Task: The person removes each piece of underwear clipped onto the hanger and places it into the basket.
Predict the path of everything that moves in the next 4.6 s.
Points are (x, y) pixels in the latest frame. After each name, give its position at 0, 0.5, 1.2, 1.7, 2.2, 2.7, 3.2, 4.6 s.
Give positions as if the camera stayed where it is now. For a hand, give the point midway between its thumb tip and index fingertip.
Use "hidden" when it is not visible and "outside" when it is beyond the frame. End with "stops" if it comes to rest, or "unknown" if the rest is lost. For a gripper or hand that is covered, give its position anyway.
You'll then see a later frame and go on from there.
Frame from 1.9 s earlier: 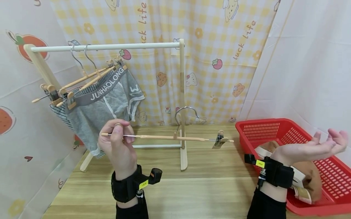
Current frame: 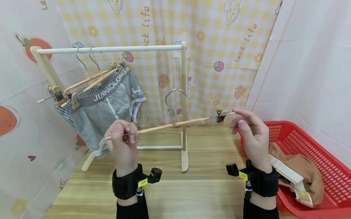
wooden clip hanger: (175, 125) (129, 108) (130, 92) (137, 80) (144, 81) (138, 74) (131, 77) (136, 72)
left hand: (123, 130) (81, 142) (115, 120) (135, 108) (144, 109) (138, 106) (132, 105) (134, 103)
right hand: (236, 117) (249, 118) (251, 116) (249, 116) stops

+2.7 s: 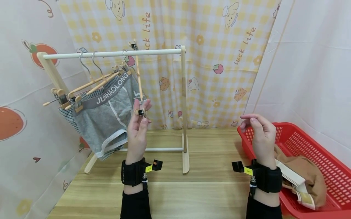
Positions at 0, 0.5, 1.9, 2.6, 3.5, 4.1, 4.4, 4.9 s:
wooden clip hanger: (139, 77) (132, 80) (137, 75) (154, 79) stops
gray JUNHAOLONG boxer briefs: (109, 113) (109, 113) (109, 113) (109, 113) (115, 113) (113, 112) (118, 111) (121, 110)
left hand: (139, 108) (133, 107) (135, 105) (128, 101) (77, 98) (84, 86) (88, 82) (87, 82)
right hand: (246, 118) (245, 118) (246, 118) (248, 118) (230, 117) (176, 102) (179, 105) (179, 103)

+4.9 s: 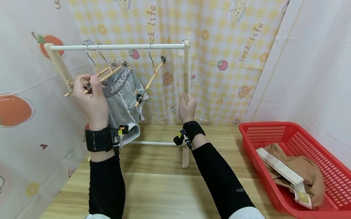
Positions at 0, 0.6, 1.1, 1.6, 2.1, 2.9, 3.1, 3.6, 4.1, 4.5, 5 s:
wooden clip hanger: (111, 74) (111, 90) (114, 99) (130, 109) (141, 113) (145, 115) (149, 119) (155, 127) (167, 127) (181, 127) (182, 127)
gray JUNHAOLONG boxer briefs: (123, 104) (127, 117) (128, 124) (136, 135) (144, 139) (148, 140) (149, 145) (155, 152) (169, 152) (180, 156) (185, 154)
left hand: (91, 75) (88, 107) (90, 119) (101, 123) (111, 123) (114, 124) (113, 127) (111, 134) (118, 133) (132, 126) (134, 124)
right hand: (181, 99) (182, 99) (181, 99) (180, 100) (211, 107) (228, 114) (228, 112) (221, 113) (211, 113) (223, 118) (230, 121)

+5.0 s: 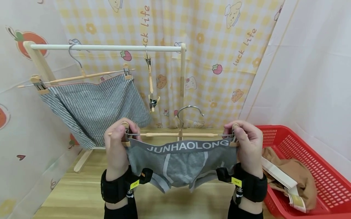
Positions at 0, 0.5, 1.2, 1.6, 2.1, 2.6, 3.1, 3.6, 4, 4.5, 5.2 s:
wooden clip hanger: (180, 134) (190, 136) (188, 134) (189, 134) (188, 131) (189, 133) (189, 131) stops
gray JUNHAOLONG boxer briefs: (183, 163) (192, 165) (190, 162) (190, 162) (190, 162) (191, 164) (191, 163) (192, 163) (192, 162) stops
left hand: (128, 131) (135, 133) (146, 135) (150, 134) (148, 131) (147, 130) (148, 130) (151, 132) (153, 129) (152, 125) (154, 126)
right hand: (228, 127) (244, 133) (238, 127) (237, 126) (237, 125) (230, 130) (232, 117) (234, 114) (232, 115) (227, 117) (228, 119)

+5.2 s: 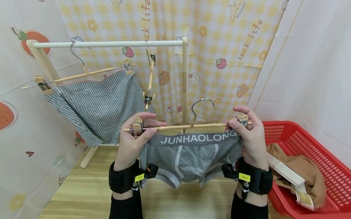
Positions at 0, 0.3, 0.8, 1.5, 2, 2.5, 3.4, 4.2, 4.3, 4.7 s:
left hand: (154, 123) (153, 121) (149, 125) (146, 123) (143, 124) (152, 122) (151, 123) (150, 122) (147, 123) (145, 121)
right hand: (231, 115) (231, 114) (229, 112) (231, 120) (239, 131) (251, 136) (256, 129) (248, 125) (242, 123) (240, 123)

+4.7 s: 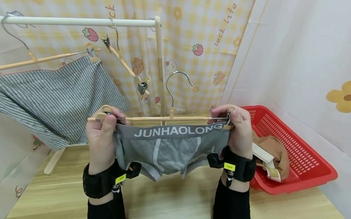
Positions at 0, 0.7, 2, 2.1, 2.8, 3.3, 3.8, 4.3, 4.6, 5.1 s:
gray JUNHAOLONG boxer briefs: (173, 149) (173, 149) (140, 162) stops
left hand: (116, 116) (119, 117) (116, 118) (117, 117) (114, 117) (113, 116) (112, 110) stops
right hand: (220, 112) (219, 111) (216, 112) (217, 112) (219, 114) (214, 118) stops

